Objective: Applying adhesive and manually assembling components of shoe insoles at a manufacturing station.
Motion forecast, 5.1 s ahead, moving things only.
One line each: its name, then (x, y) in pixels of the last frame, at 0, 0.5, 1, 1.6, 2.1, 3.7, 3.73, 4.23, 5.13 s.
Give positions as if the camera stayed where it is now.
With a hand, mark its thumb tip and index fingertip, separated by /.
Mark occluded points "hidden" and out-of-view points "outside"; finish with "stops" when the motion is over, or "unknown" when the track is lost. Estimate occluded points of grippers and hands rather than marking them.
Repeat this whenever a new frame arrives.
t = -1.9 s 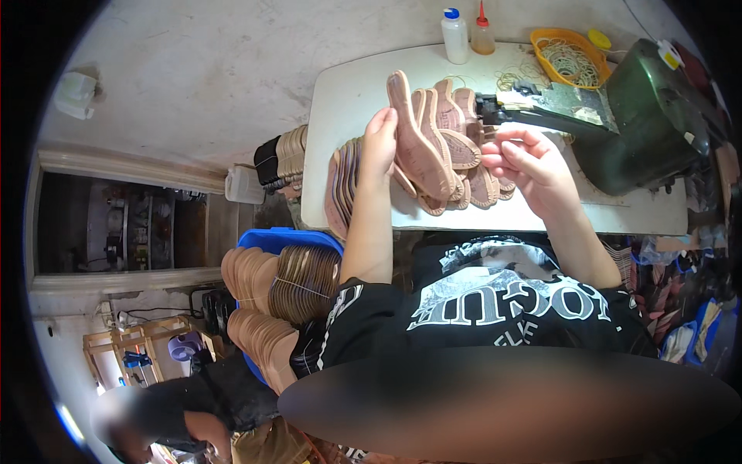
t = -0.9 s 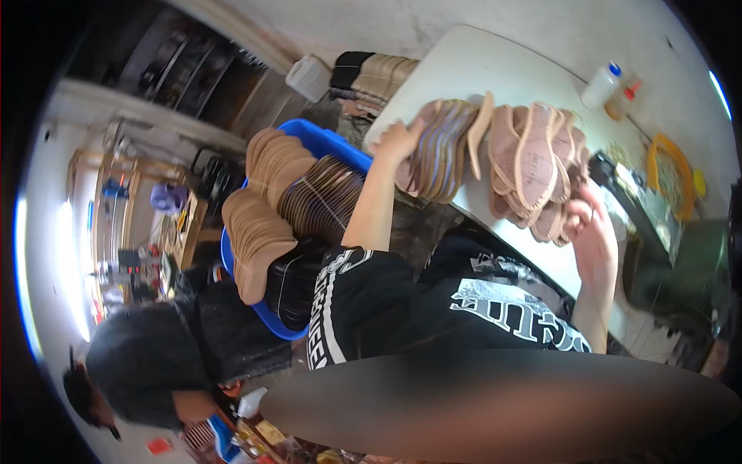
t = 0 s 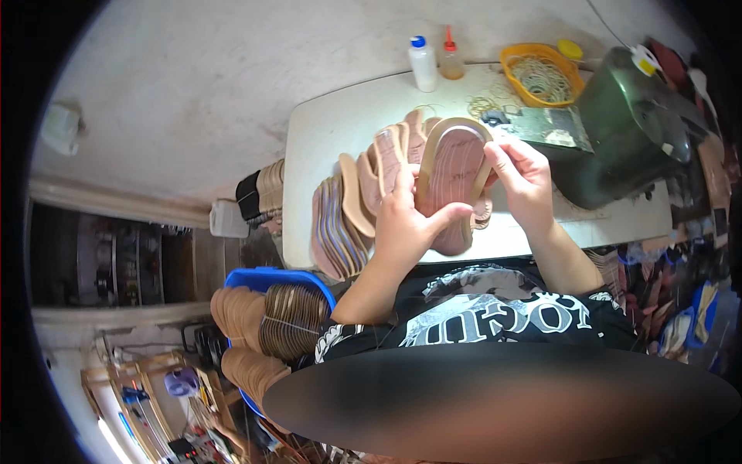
pink insole with tan edging: (451, 186) (476, 197) (447, 161) (477, 149) (474, 147) (446, 132) (446, 132) (438, 142) (445, 177)
left hand: (470, 212)/(429, 171) (483, 190)/(481, 175) (454, 136)/(440, 126) (468, 121)/(454, 120) (466, 116)/(452, 120) (461, 135)/(449, 131) (459, 134)/(447, 131) (457, 138)/(435, 137) (459, 152)/(440, 169)
right hand: (489, 152)/(482, 148) (471, 223)/(463, 215) (466, 200)/(460, 201) (495, 191)/(481, 190) (503, 193)/(483, 191) (486, 140)/(459, 150) (486, 139)/(458, 150) (481, 145)/(462, 158) (482, 142)/(467, 154)

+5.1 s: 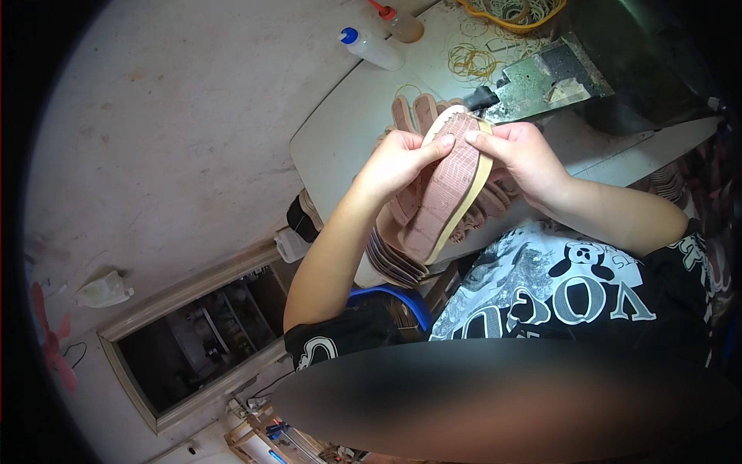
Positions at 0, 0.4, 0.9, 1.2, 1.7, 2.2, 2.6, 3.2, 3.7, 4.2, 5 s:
pink insole with tan edging: (449, 186) (480, 172) (471, 159) (460, 149) (440, 115) (437, 120) (428, 141) (431, 184) (445, 187) (485, 164) (398, 204)
left hand: (452, 146)/(443, 167) (449, 123)/(459, 161) (447, 131)/(439, 150) (428, 119)/(421, 138) (421, 82)/(382, 64) (453, 128)/(438, 112) (447, 139)/(426, 135) (451, 132)/(443, 150) (446, 123)/(446, 143) (447, 113)/(436, 151) (366, 228)/(360, 236)
right hand: (470, 133)/(461, 150) (479, 189)/(470, 179) (470, 155)/(468, 162) (485, 202)/(479, 209) (458, 154)/(452, 170) (467, 152)/(452, 166) (474, 140)/(457, 162) (464, 123)/(456, 145) (456, 113)/(450, 134) (516, 172)/(507, 185) (440, 209)/(413, 175)

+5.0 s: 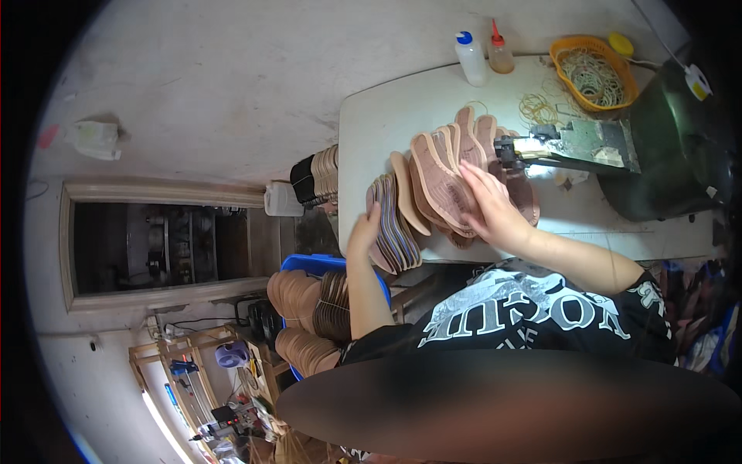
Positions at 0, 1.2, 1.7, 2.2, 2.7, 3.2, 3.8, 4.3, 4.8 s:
pink insole with tan edging: (376, 230) (529, 172) (501, 147) (522, 161) (511, 152) (500, 137) (486, 141) (484, 176) (520, 190)
left hand: (377, 204)/(364, 212) (533, 153)/(526, 148) (510, 128)/(490, 113) (518, 118)/(503, 118) (504, 106)/(500, 120) (510, 147)/(503, 125) (510, 141)/(494, 138) (509, 146)/(498, 157) (518, 151)/(501, 176)
right hand: (470, 207)/(467, 165) (537, 190)/(520, 185) (520, 194)/(518, 200) (539, 202)/(527, 198) (523, 192)/(510, 201) (521, 160)/(503, 169) (526, 153)/(507, 157) (531, 143)/(511, 152) (521, 191)/(510, 193)

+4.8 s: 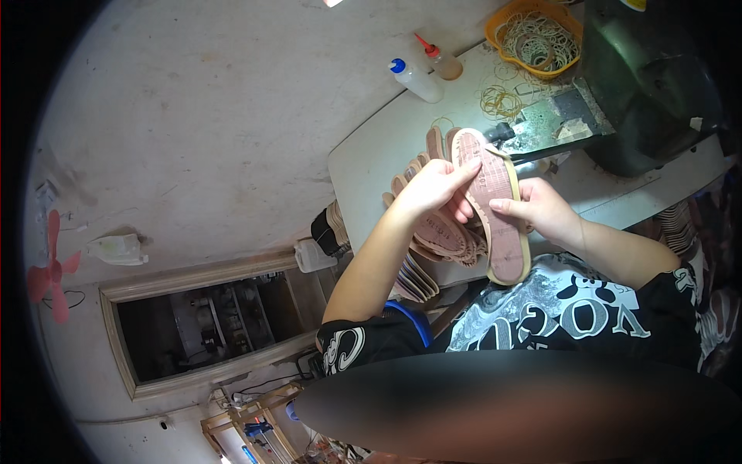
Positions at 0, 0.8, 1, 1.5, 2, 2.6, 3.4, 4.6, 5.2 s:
pink insole with tan edging: (495, 202) (486, 178) (481, 164) (469, 151) (460, 169) (448, 205) (505, 188) (431, 208) (430, 208)
left hand: (479, 165)/(474, 193) (460, 141)/(453, 167) (449, 134)/(439, 162) (471, 156)/(467, 137) (468, 164)/(455, 160) (471, 168)/(464, 181) (473, 143)/(460, 175) (380, 181)/(399, 178) (478, 236)/(465, 211)
right hand: (492, 205)/(487, 207) (507, 227)/(500, 237) (495, 194)/(487, 216) (482, 168)/(474, 190) (489, 161)/(476, 184) (487, 151)/(478, 178) (527, 184)/(516, 199) (535, 250)/(508, 210) (546, 238)/(500, 205)

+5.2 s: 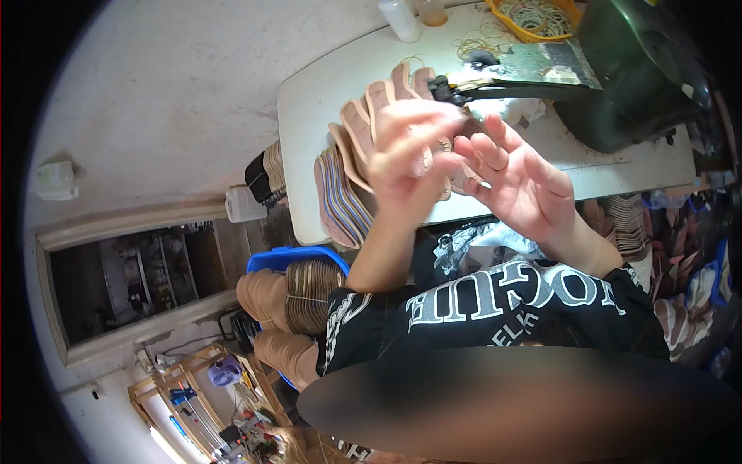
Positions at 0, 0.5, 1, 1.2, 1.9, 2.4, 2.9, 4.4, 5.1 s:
pink insole with tan edging: (327, 206) (327, 206) (333, 215) (332, 196) (455, 150) (445, 136) (424, 122) (444, 90) (431, 84)
left hand: (454, 146)/(443, 113) (409, 137)/(417, 140) (333, 178)/(334, 191) (332, 143)/(335, 149) (432, 137)/(424, 109) (433, 129)/(405, 111) (408, 98)/(394, 80) (452, 88)/(455, 64) (439, 84)/(437, 80)
right hand: (536, 157)/(483, 117) (540, 148)/(471, 132) (478, 160)/(460, 181) (455, 175)/(440, 181) (464, 182)/(443, 171) (469, 172)/(469, 189) (461, 188)/(459, 187) (465, 109)/(446, 119) (466, 100)/(445, 109)

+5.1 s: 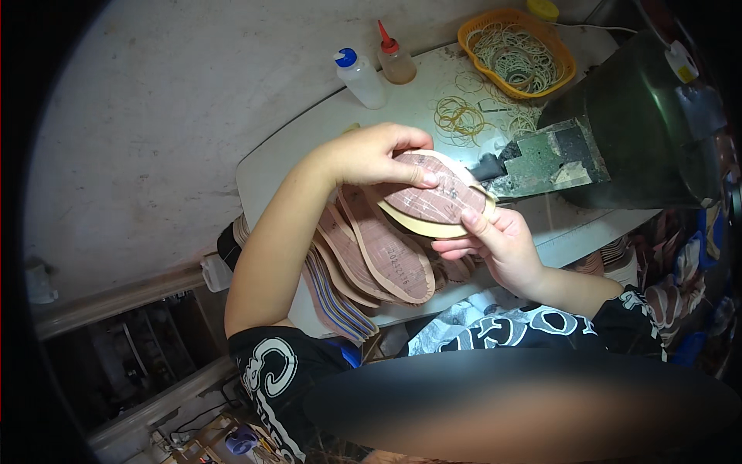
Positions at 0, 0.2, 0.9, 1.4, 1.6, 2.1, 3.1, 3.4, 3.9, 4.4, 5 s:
pink insole with tan edging: (425, 189) (416, 192) (436, 250) (465, 228) (463, 215) (446, 187) (426, 204) (418, 198) (397, 236) (455, 257) (457, 211)
left hand: (434, 187)/(427, 171) (426, 187)/(415, 171) (447, 204)/(435, 220) (452, 202)/(431, 217) (450, 189)/(432, 204) (424, 140)/(401, 165) (441, 200)/(417, 192) (439, 189)/(425, 191) (430, 191)/(417, 198) (448, 188)/(437, 214) (426, 139)/(411, 167)
right hand: (468, 211)/(442, 216) (471, 203)/(441, 216) (465, 220)/(449, 227) (469, 209)/(454, 222) (480, 249)/(464, 247) (467, 234)/(445, 237) (465, 196)/(439, 213) (459, 187)/(430, 205) (457, 183)/(434, 199) (463, 182)/(448, 212) (487, 218)/(474, 236)

